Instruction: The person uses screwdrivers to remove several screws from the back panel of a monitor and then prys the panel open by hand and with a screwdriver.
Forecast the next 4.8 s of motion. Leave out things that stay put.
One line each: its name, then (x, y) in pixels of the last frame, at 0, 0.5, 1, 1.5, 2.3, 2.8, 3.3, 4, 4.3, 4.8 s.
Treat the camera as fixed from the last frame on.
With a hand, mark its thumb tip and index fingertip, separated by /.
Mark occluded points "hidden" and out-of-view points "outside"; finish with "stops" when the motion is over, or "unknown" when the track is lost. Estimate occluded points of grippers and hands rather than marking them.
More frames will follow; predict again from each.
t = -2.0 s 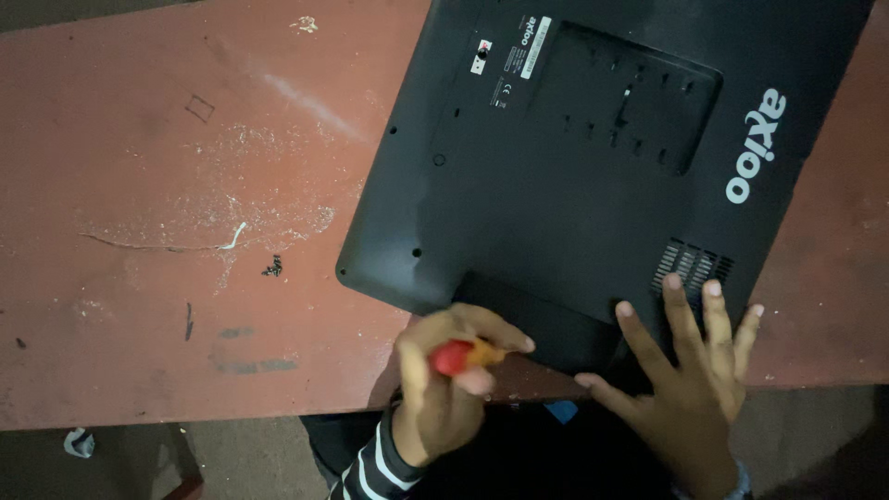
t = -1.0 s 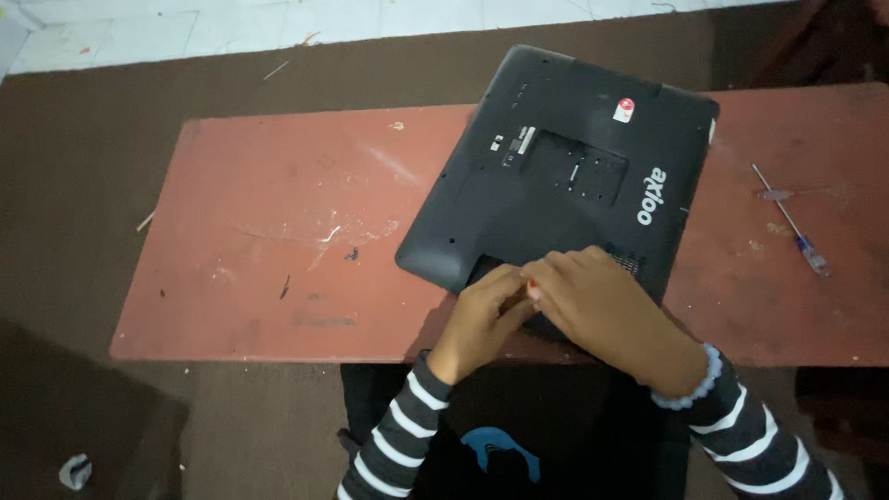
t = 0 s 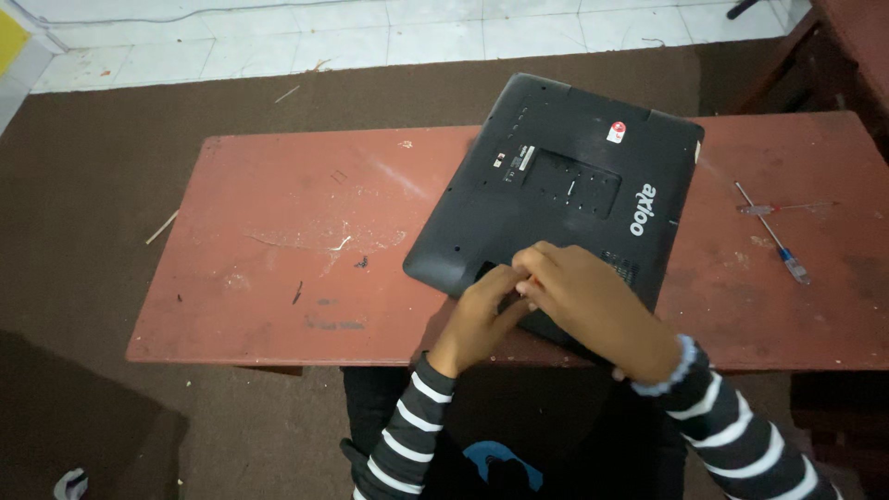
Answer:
yellow screwdriver with red cap: (532, 289) (530, 286) (528, 282) (524, 275) hidden hidden (521, 285) (472, 288) (323, 279) (283, 267)
small black screw: hidden hidden hidden hidden hidden hidden hidden (516, 323) (448, 297) (358, 262)
left hand: (535, 301)/(537, 280) (525, 302)/(527, 282) (537, 306)/(541, 283) (528, 303)/(521, 287) (540, 307)/(531, 287) (544, 306)/(528, 292) (528, 305)/(529, 288) (491, 290)/(473, 284) (315, 274)/(313, 273) (270, 263)/(275, 261)
right hand: (517, 286)/(514, 256) (511, 285)/(521, 278) (527, 293)/(523, 270) (521, 291)/(525, 260) (514, 288)/(534, 274) (515, 295)/(532, 276) (514, 300)/(519, 269) (515, 327)/(516, 324) (480, 308)/(482, 308) (358, 260)/(362, 258)

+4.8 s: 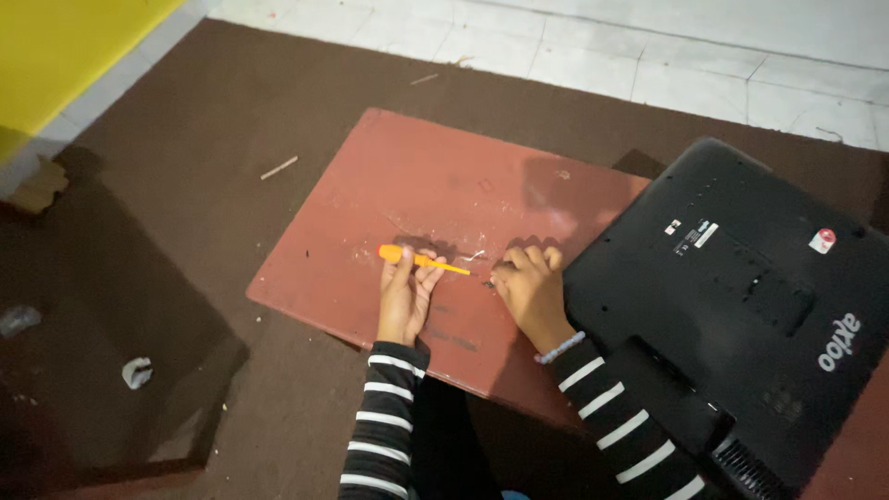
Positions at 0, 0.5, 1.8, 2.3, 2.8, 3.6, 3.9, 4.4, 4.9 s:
yellow screwdriver with red cap: (417, 260) (416, 272) (429, 267) (486, 275) (372, 253) (297, 254) (275, 229) (294, 214) (258, 238)
small pile of black screws: (488, 283) (488, 283) (488, 283) (488, 283) (488, 283) hidden hidden (356, 243) (354, 245)
left hand: (407, 252)/(410, 252) (413, 257)/(404, 235) (446, 262)/(426, 263) (511, 288)/(484, 267) (390, 247)/(370, 251) (302, 236)/(301, 251) (276, 220)/(277, 221) (270, 215)/(279, 205) (228, 245)/(255, 232)
right hand: (492, 280)/(497, 279) (667, 405)/(731, 362) unknown

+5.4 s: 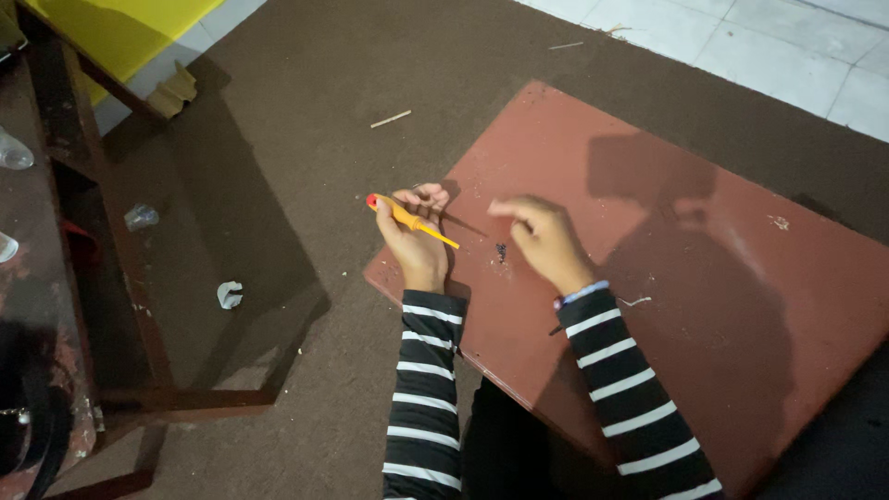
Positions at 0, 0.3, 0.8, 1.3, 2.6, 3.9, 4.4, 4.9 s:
yellow screwdriver with red cap: (408, 219) (412, 219) (409, 216) (563, 385) (793, 499) hidden hidden outside
black Axioo monitor: (854, 451) (854, 451) (854, 451) outside outside stops
left hand: (377, 203)/(415, 203) (382, 200)/(418, 200) (386, 211)/(387, 195) (572, 373)/(565, 382) outside outside outside outside
right hand: (514, 221)/(491, 208) (515, 259)/(486, 254) (545, 251)/(520, 229) outside outside outside outside outside

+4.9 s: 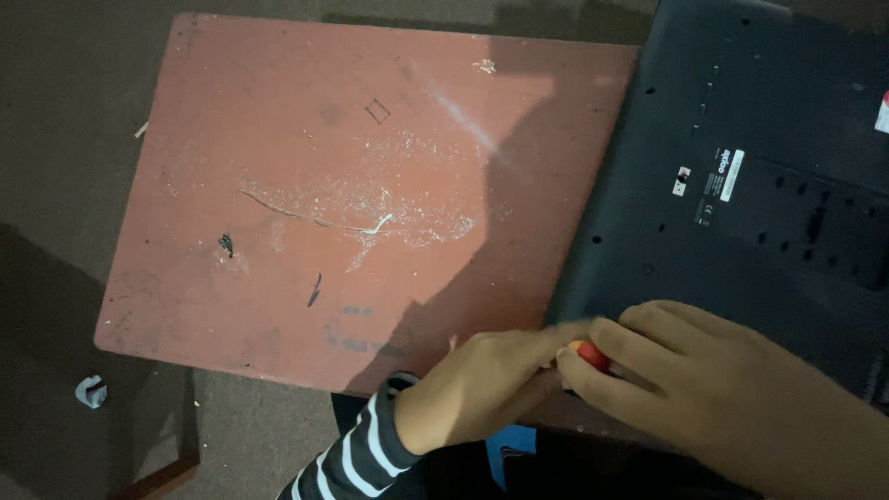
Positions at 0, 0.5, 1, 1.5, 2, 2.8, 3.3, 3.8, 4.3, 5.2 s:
yellow screwdriver with red cap: (586, 353) (575, 403) (572, 395) (578, 369) (555, 389) (574, 392) (575, 397) (575, 403) (575, 409) hidden
left hand: (570, 375)/(599, 325) (576, 404)/(600, 364) (574, 409)/(572, 400) (592, 397)/(583, 369) (576, 400)/(580, 366) (582, 398)/(587, 374) (566, 400)/(580, 366) (573, 399)/(561, 383) (580, 382)/(572, 380) (543, 376)/(549, 357)
right hand: (613, 407)/(566, 368) (592, 428)/(566, 416) (578, 459)/(563, 412) (584, 417)/(594, 411) (560, 421)/(560, 412) (575, 430)/(554, 392) (578, 430)/(548, 397) (559, 437)/(565, 393) (576, 424)/(565, 413) (579, 423)/(556, 405)

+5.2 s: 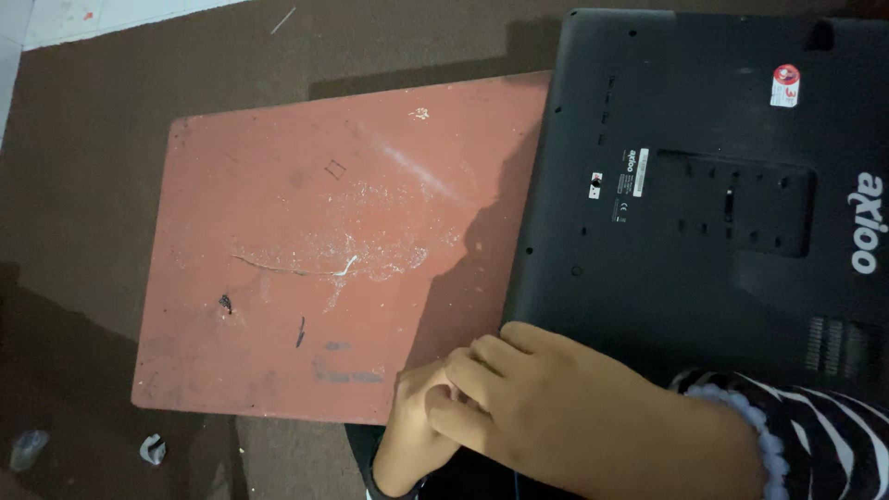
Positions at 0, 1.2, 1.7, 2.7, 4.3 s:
yellow screwdriver with red cap: hidden (360, 309) (110, 357) (131, 338) (82, 397)
small black screw: hidden (450, 310) (306, 295) hidden hidden
left hand: (476, 382)/(481, 364) (371, 308)/(355, 292) (109, 350)/(95, 351) (121, 339)/(114, 337) (87, 382)/(79, 384)
right hand: (477, 417)/(460, 405) (453, 316)/(450, 307) (310, 298)/(306, 292) (225, 280)/(200, 279) unknown

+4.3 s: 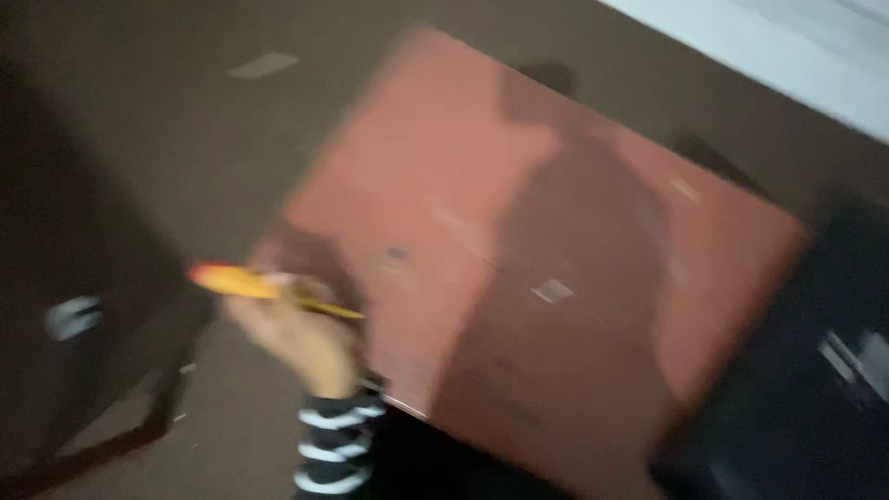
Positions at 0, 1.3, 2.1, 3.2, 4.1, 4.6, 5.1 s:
yellow screwdriver with red cap: (268, 289) hidden hidden outside (620, 401) (601, 400) (643, 393)
black Axioo monitor: (827, 382) (827, 382) (827, 382) outside (855, 402) stops

